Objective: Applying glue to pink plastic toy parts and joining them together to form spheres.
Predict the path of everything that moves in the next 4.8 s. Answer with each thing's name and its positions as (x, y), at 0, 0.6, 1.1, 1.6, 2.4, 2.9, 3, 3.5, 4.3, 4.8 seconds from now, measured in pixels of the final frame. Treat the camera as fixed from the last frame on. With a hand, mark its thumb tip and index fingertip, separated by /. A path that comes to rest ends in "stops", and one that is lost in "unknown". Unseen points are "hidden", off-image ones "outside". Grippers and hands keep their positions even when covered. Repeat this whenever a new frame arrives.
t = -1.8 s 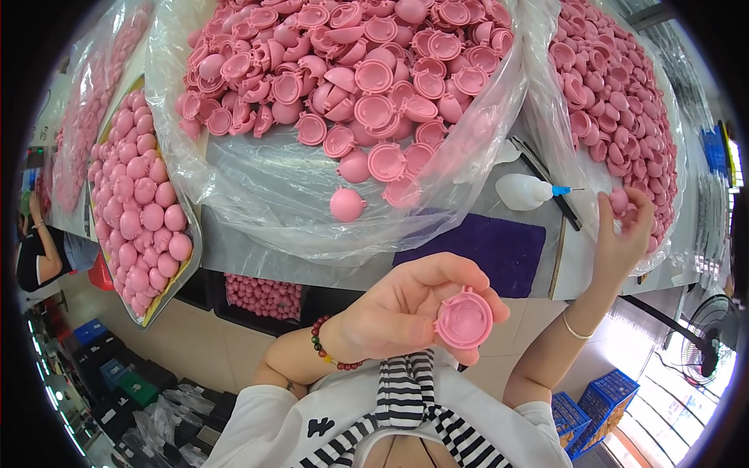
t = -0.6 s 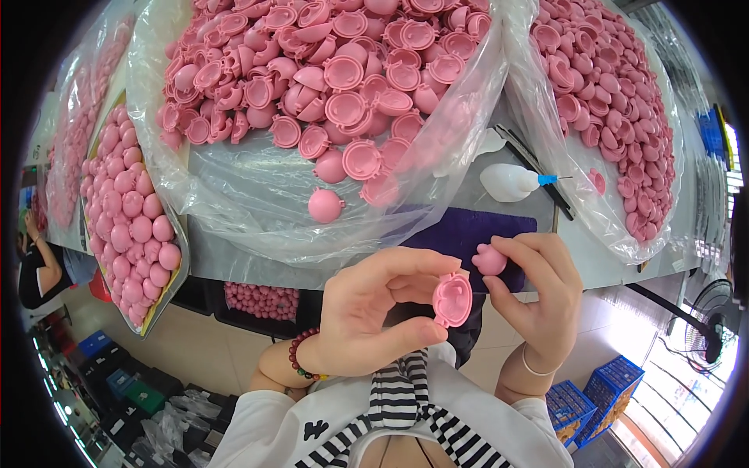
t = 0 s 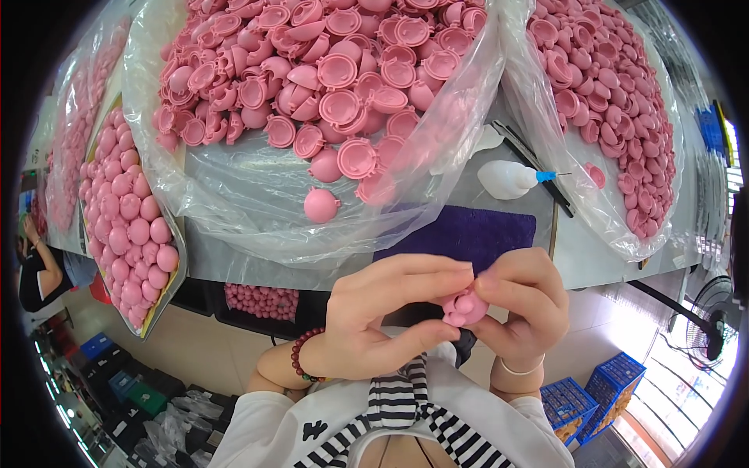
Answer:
white glue bottle with blue nozzle: (510, 179) (510, 179) (566, 225) (562, 235) (549, 238) (504, 317) (513, 310) (557, 370) (563, 365) (586, 314)
pink rimmed half shell: (459, 308) (444, 317) (416, 316) (310, 320) hidden hidden hidden hidden hidden hidden
pink half shell with ears: (469, 308) (430, 316) (416, 321) (307, 326) hidden hidden hidden hidden hidden hidden
pink rimmed half shell: hidden hidden hidden hidden hidden (430, 277) (438, 283) (450, 302) (450, 303) (431, 291)
left hand: (450, 341)/(458, 274) (440, 366)/(453, 289) (393, 343)/(447, 290) (305, 313)/(285, 285) (204, 168)/(189, 145) (433, 309)/(442, 271) (431, 309)/(443, 269) (426, 327)/(444, 264) (435, 343)/(440, 272) (432, 315)/(433, 275)
right hand: (453, 312)/(476, 286) (481, 299)/(513, 286) (548, 222)/(557, 202) (555, 239)/(560, 214) (543, 241)/(549, 214) (497, 348)/(484, 279) (505, 344)/(499, 269) (533, 440)/(543, 332) (538, 435)/(542, 319) (573, 350)/(578, 259)

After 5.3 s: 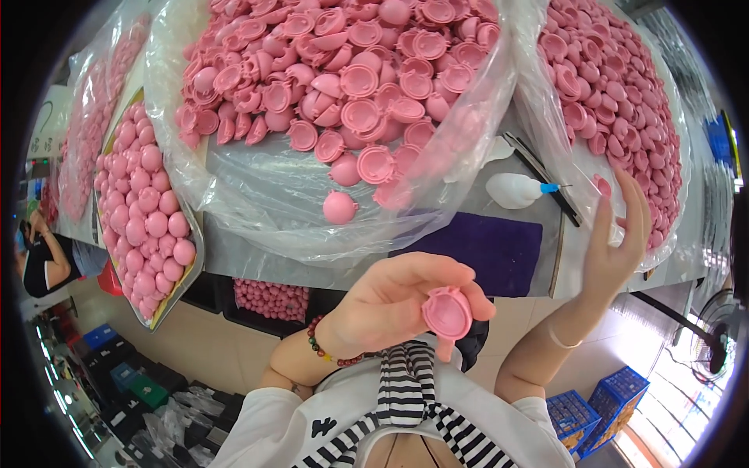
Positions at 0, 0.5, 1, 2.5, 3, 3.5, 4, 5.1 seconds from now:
white glue bottle with blue nozzle: (517, 191) (517, 191) (517, 191) (517, 191) (542, 201) (561, 232) (553, 233) (535, 188)
pink rimmed half shell: (447, 314) (450, 319) (465, 300) (471, 311) (440, 309) (303, 325) hidden hidden
pink half shell with ears: (602, 186) (596, 239) (504, 255) (460, 314) (441, 313) (299, 330) hidden hidden
left hand: (417, 309)/(466, 268) (428, 307)/(474, 283) (430, 303)/(472, 246) (462, 342)/(471, 283) (414, 322)/(460, 290) (285, 312)/(288, 285) (140, 186)/(134, 171) (87, 224)/(90, 208)
right hand: (602, 201)/(616, 178) (594, 243)/(600, 230) (521, 272)/(521, 239) (462, 316)/(491, 315) (520, 211)/(542, 191) (549, 232)/(559, 212) (540, 234)/(549, 214) (532, 195)/(543, 174)

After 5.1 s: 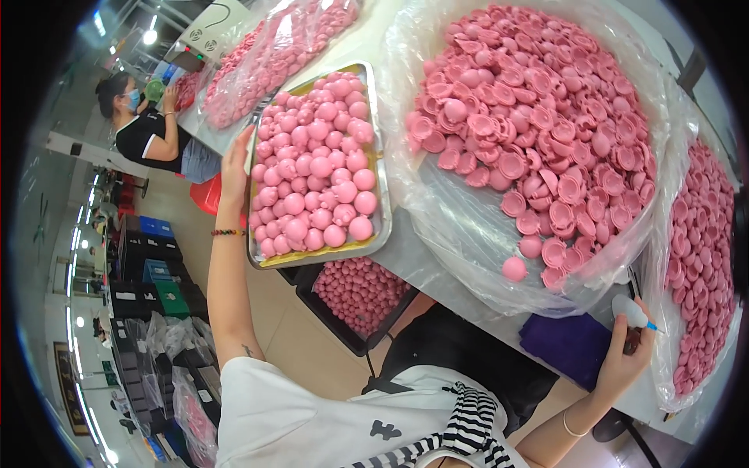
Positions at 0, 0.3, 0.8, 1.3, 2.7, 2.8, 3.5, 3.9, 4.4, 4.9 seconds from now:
white glue bottle with blue nozzle: (631, 312) (627, 314) (642, 308) (638, 307) (636, 299) stops
metal tray with yellow-edged liner: (317, 167) (317, 167) (317, 167) (317, 167) (259, 335) (286, 332) (363, 272) (354, 266) (306, 306) (186, 244)
batch of pink plastic spheres: (312, 167) (312, 167) (312, 167) (312, 167) (255, 340) (281, 337) (373, 259) (367, 290) stops
left hand: (235, 138)/(243, 126) (237, 138)/(235, 132) (272, 127)/(281, 106) (250, 272)/(252, 270) (266, 398)/(262, 378) (288, 389)/(286, 374) (342, 299)/(344, 287) (328, 274)/(333, 270) (261, 317)/(265, 311) (199, 330)/(195, 307)

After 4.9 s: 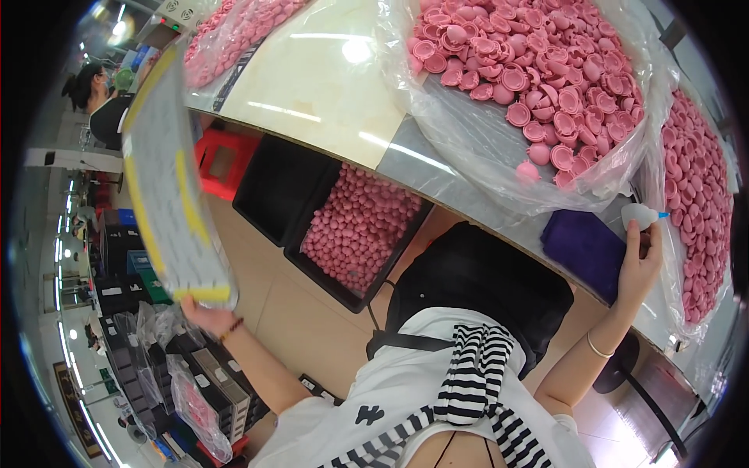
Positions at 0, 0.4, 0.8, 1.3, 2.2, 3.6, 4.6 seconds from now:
white glue bottle with blue nozzle: (641, 216) (638, 218) (636, 224) (641, 237) (639, 220) stops
metal tray with yellow-edged liner: (173, 187) (300, 74) (331, 70) stops
pile of pink rimmed half shells: (534, 68) (534, 68) (534, 68) (537, 58) (583, 50) stops
left hand: (189, 293)/(183, 270) (263, 137)/(266, 121) (319, 190)/(321, 227) (513, 33)/(506, 7) (679, 117)/(678, 96) (686, 196)/(695, 171) (399, 191)/(403, 191)
right hand: (635, 221)/(643, 215) (631, 221)/(643, 207) (628, 231)/(637, 226) (629, 242)/(636, 231) (704, 274)/(722, 267) (678, 248)/(705, 221) (518, 338)/(500, 333)

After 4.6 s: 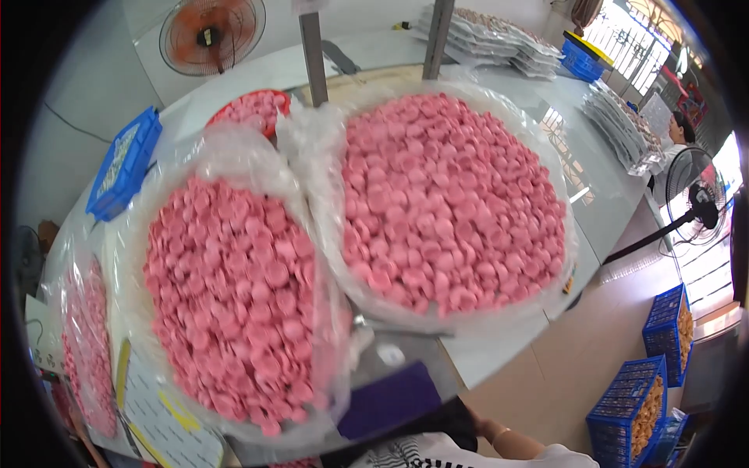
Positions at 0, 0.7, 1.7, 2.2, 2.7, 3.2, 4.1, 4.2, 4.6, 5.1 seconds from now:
white glue bottle with blue nozzle: (390, 355) (390, 355) (442, 384) (411, 435) (433, 449) outside (411, 462) (410, 460) (383, 356) (372, 360)
pink rimmed half shell: hidden hidden hidden (380, 447) (365, 445) (365, 449) (365, 447) (360, 446) (351, 438) (341, 466)
left hand: (279, 418)/(282, 414) (299, 426)/(298, 419) (273, 379)/(260, 372) (397, 453)/(390, 444) (376, 463)/(359, 423) (376, 463)/(357, 433) (376, 464)/(357, 435) (376, 460)/(355, 435) (369, 450)/(349, 438) outside/(344, 443)
right hand: (458, 403)/(444, 412) (475, 374)/(472, 375) (440, 388)/(435, 371) (427, 449)/(401, 419) outside/(435, 424) outside/(401, 451) outside/(402, 436) outside/(405, 436) (395, 364)/(394, 335) (449, 292)/(452, 270)

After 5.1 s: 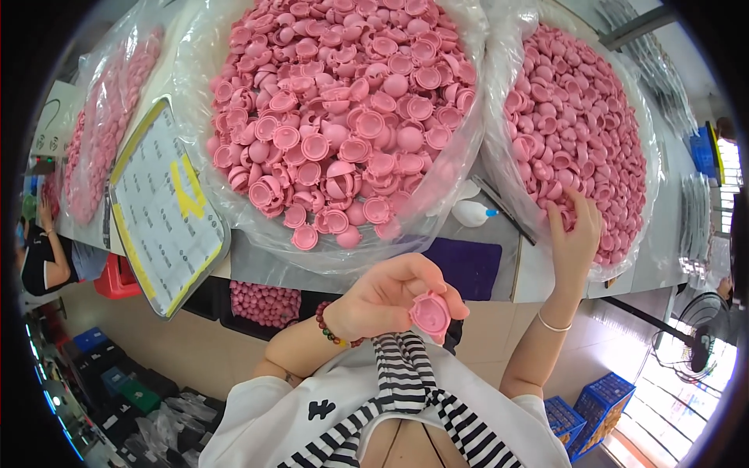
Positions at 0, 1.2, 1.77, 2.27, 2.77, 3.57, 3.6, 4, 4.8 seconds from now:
white glue bottle with blue nozzle: (472, 213) (472, 213) (472, 213) (472, 213) (472, 213) (517, 278) (515, 280) (481, 295) (507, 285)
pink rimmed half shell: (429, 314) (412, 295) (450, 282) (462, 284) (443, 304) (178, 238) stops
pink half shell with ears: hidden (588, 236) (486, 279) (469, 281) (434, 302) (178, 238) stops
pink rimmed half shell: hidden hidden hidden hidden hidden (244, 191) (241, 191) (426, 278) (443, 285)
left hand: (411, 321)/(428, 285) (360, 308)/(384, 259) (420, 306)/(426, 261) (441, 315)/(449, 270) (429, 334)/(436, 288) (263, 201)/(251, 184) (262, 201)/(249, 184) (423, 293)/(440, 268) (432, 307)/(447, 256)
right hand: (558, 205)/(572, 189) (558, 238)/(573, 229) (470, 296)/(479, 269) (445, 299)/(456, 283) (473, 246)/(502, 214) (500, 282)/(512, 261) (499, 286)/(512, 263) (468, 322)/(454, 279) (511, 304)/(515, 254)

